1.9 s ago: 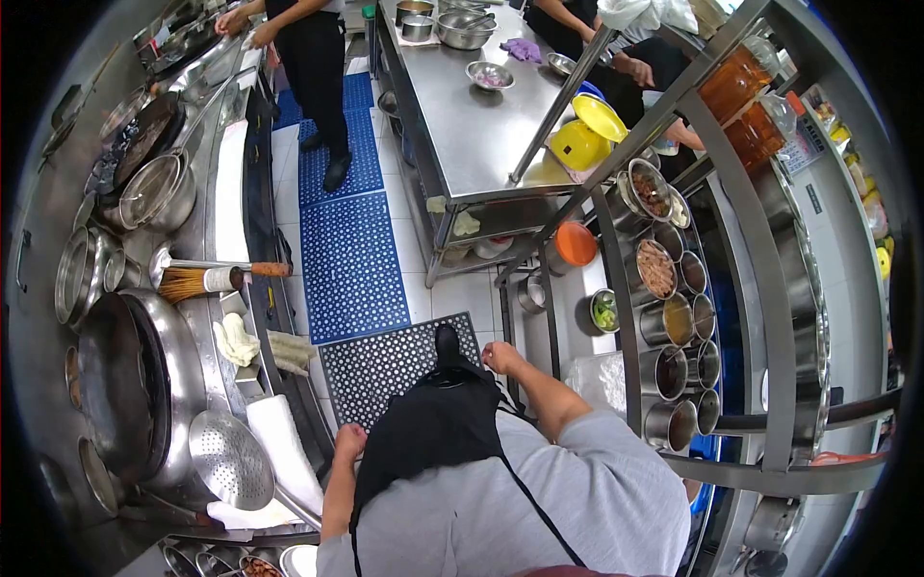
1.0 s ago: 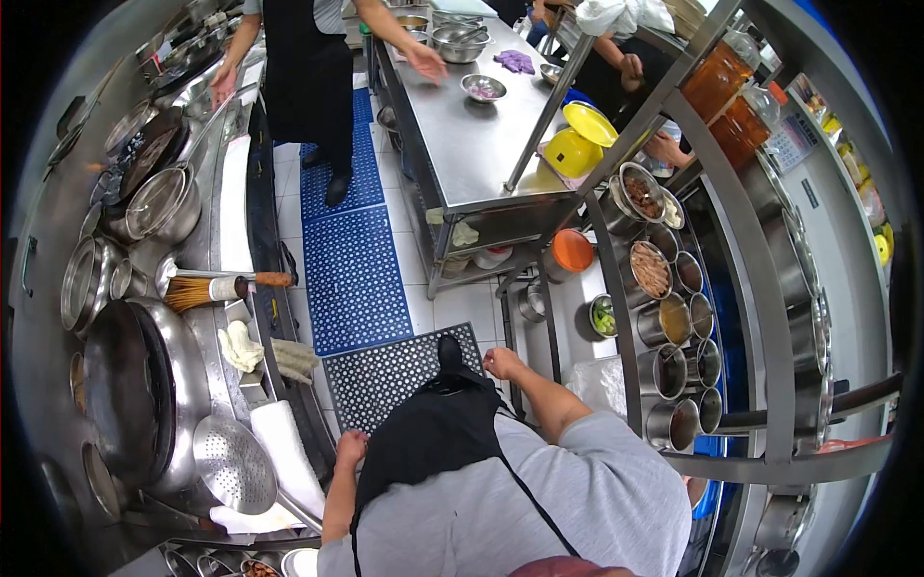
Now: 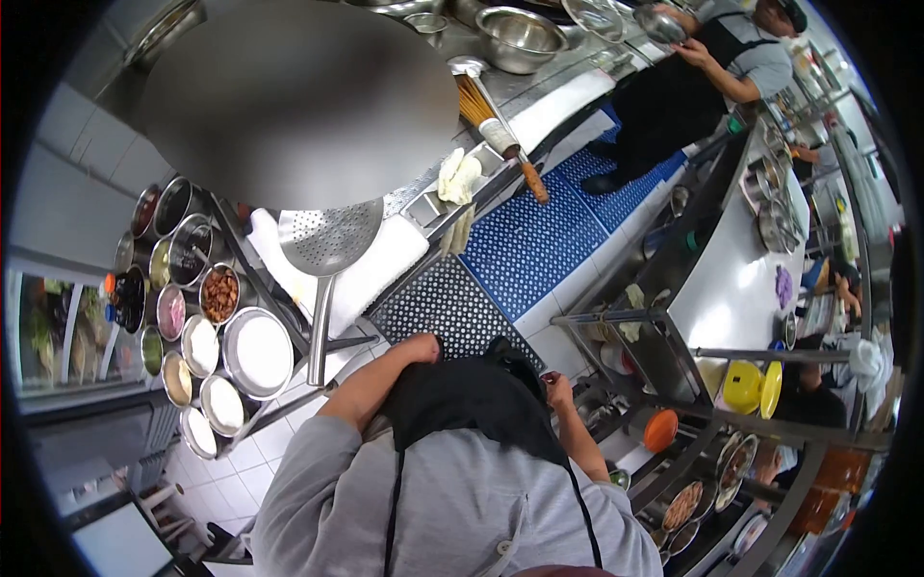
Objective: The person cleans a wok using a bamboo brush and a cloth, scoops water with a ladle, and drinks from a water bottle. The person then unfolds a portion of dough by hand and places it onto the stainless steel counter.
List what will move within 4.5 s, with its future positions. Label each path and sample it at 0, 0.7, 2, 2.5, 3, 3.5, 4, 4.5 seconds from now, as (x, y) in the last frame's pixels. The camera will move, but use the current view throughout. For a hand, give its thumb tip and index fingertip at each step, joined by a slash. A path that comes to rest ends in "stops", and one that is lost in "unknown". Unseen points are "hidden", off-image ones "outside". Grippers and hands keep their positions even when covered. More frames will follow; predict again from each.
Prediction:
bamboo wok brush: (485, 118) (485, 118) (473, 109) (494, 46) outside (332, 25) (345, 74) (315, 88)
left hand: (431, 358)/(432, 359) (449, 371)/(443, 373) (398, 371)/(398, 375) (389, 146)/(380, 140) (387, 94)/(381, 98) (382, 99)/(377, 102) (385, 93)/(380, 95) (387, 107)/(377, 90)
right hand: (543, 379)/(542, 378) (561, 337)/(562, 344) (486, 134)/(494, 108) (518, 58)/(514, 48) outside (356, 34)/(346, 20) (376, 57)/(355, 61) (345, 82)/(332, 76)

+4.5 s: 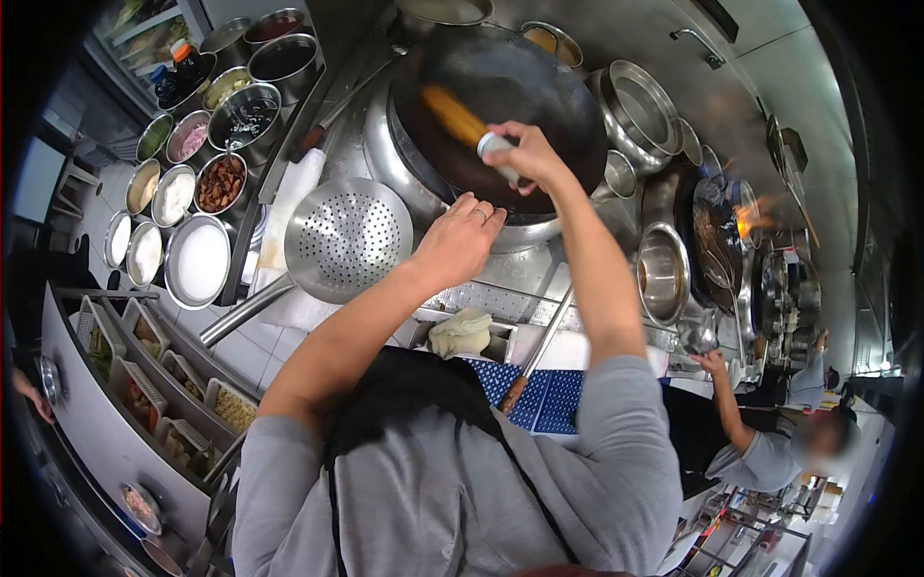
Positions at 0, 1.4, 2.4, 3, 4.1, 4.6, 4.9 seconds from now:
bamboo wok brush: (471, 131) (536, 124) (562, 133) (530, 161) (542, 306) (543, 301) (548, 313)
large black wok: (500, 120) (499, 119) (507, 122) (508, 118) (518, 134) (516, 136) (520, 148)
left hand: (482, 240)/(497, 214) (480, 241)/(501, 213) (484, 243)/(502, 216) (506, 234)/(494, 223) (519, 228)/(499, 220) (496, 234)/(489, 221) (485, 237)/(496, 213)
right hand: (492, 166)/(494, 140) (540, 140)/(554, 125) (564, 160)/(580, 137) (536, 194)/(547, 172) (536, 346)/(557, 330) (516, 344)/(540, 331) (521, 347)/(535, 343)

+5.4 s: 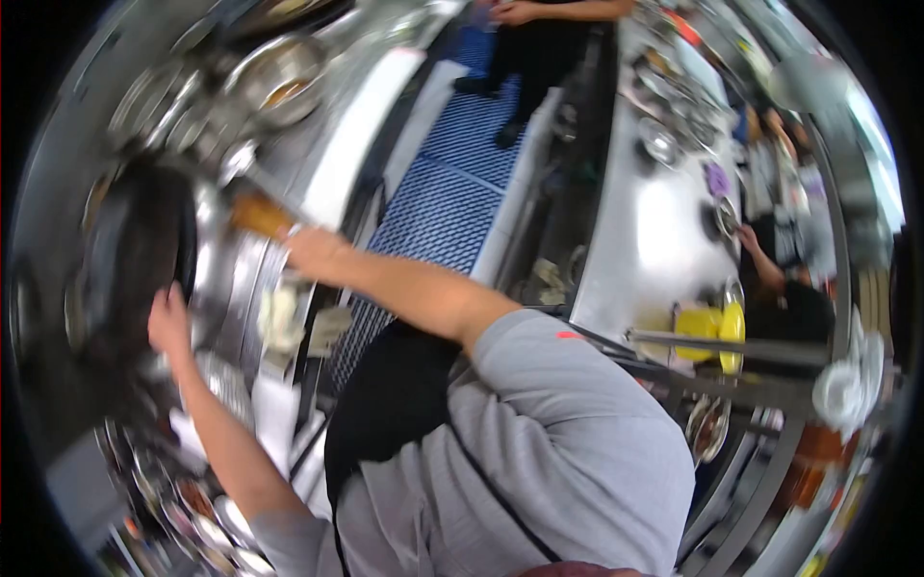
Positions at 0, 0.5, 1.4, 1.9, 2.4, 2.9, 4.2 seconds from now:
bamboo wok brush: (269, 221) (259, 228) (258, 230) (260, 230) (258, 230) (257, 232) (206, 340)
pale yellow cloth: (282, 319) (282, 319) (282, 319) (269, 358) (258, 403) (260, 460) (287, 502)
perforated steel skimmer: (219, 392) (219, 392) (219, 392) (219, 392) (219, 392) (219, 392) (179, 420)
left hand: (175, 284)/(168, 291) (182, 317)/(161, 303) (189, 328)/(156, 314) (289, 319)/(255, 300) (240, 419)/(240, 384) (241, 462)/(246, 451) (282, 509)/(272, 508)
right hand: (295, 259)/(289, 238) (283, 261)/(276, 232) (281, 264)/(278, 233) (281, 263)/(278, 233) (277, 262)/(272, 232) (279, 266)/(276, 234) (247, 358)/(229, 334)

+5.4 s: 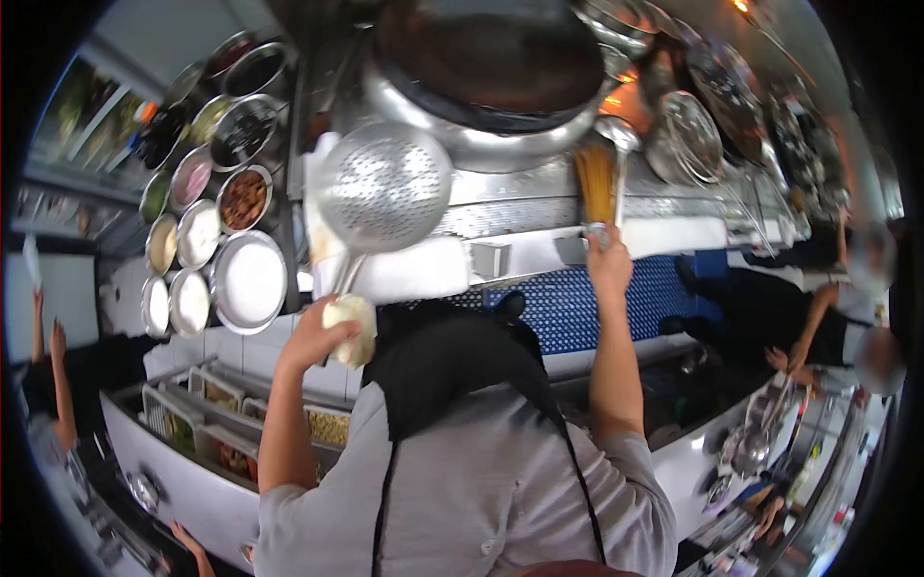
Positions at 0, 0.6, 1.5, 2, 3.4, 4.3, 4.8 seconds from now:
pale yellow cloth: (351, 329) (359, 330) (427, 371) (368, 406) (381, 347) (363, 390) (367, 362)
left hand: (352, 328)/(346, 308) (376, 344)/(367, 312) (450, 374)/(433, 361) (388, 408)/(361, 396) (395, 354)/(375, 336) (374, 391)/(356, 375) (377, 365)/(362, 348)
right hand: (591, 237)/(608, 225) (601, 229)/(613, 217) (627, 293)/(633, 299) (560, 364)/(568, 369) (552, 395)/(554, 395) (543, 341)/(543, 340) (543, 349)/(543, 350)

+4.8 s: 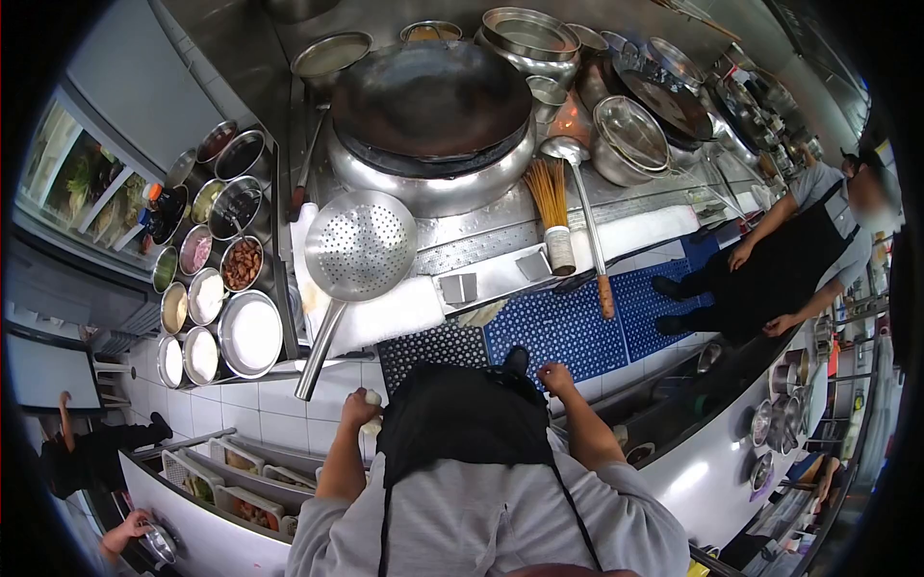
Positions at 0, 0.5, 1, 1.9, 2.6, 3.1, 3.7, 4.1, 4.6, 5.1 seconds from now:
pale yellow cloth: (372, 411) (375, 407) (372, 411) (418, 245) (439, 160) (435, 178) (435, 161) (437, 186) (400, 393) (365, 463)
steel ladle with wooden handle: (589, 224) (589, 224) (589, 224) (589, 224) (589, 224) (589, 224) (589, 224) (589, 224) (588, 217) (617, 174)
left hand: (380, 411)/(365, 397) (383, 413)/(374, 404) (381, 415)/(363, 407) (413, 218)/(423, 221) (434, 142)/(434, 149) (438, 163)/(436, 164) (430, 143)/(433, 149) (433, 161)/(442, 167) (410, 386)/(411, 384) (374, 444)/(367, 451)
right hand: (538, 373)/(539, 374) (547, 393)/(547, 397) (531, 371)/(531, 373) (545, 374)/(544, 378) (559, 431)/(558, 436) (561, 391)/(561, 397) (556, 413)/(555, 409) (604, 338)/(592, 342) (596, 277)/(603, 273) (608, 242)/(609, 248)

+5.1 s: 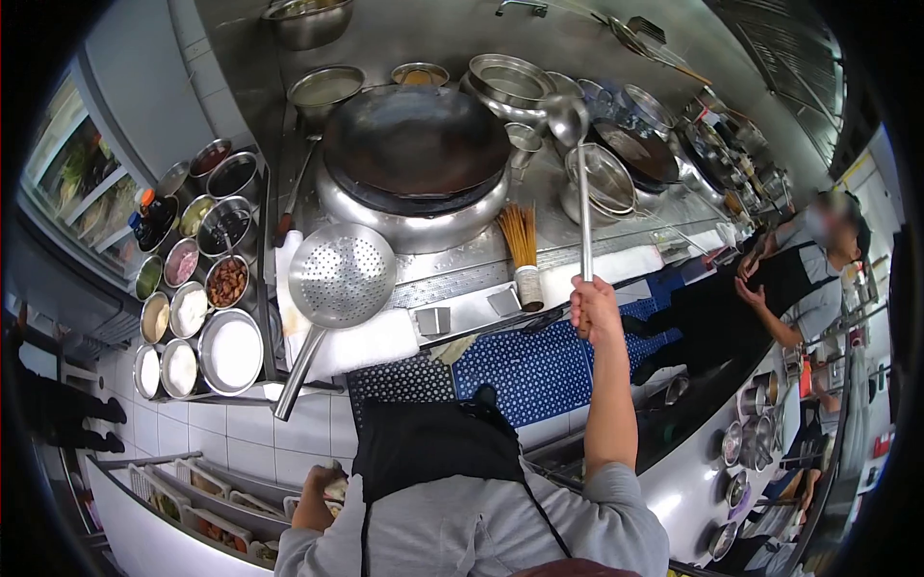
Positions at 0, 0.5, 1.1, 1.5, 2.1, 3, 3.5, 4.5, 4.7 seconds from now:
pale yellow cloth: (336, 490) (345, 428) (346, 440) (371, 454) (395, 463) (384, 455) (398, 465) (358, 448) (352, 457)
steel ladle with wooden handle: (585, 216) (570, 231) (580, 129) (561, 45) (532, 32) (550, 59) (548, 66) (553, 110) (553, 118)
left hand: (345, 472)/(339, 479) (352, 424)/(340, 419) (353, 439)/(336, 434) (383, 448)/(372, 448) (408, 459)/(404, 462) (397, 454)/(392, 460) (410, 466)/(409, 470) (366, 447)/(363, 447) (362, 460)/(364, 461)
right hand: (575, 277)/(576, 283) (555, 297)/(558, 305) (572, 180)/(574, 182) (555, 63)/(555, 66) (533, 38)/(536, 42) (548, 79)/(547, 82) (546, 83)/(545, 86) (554, 143)/(555, 144) (556, 153)/(557, 154)

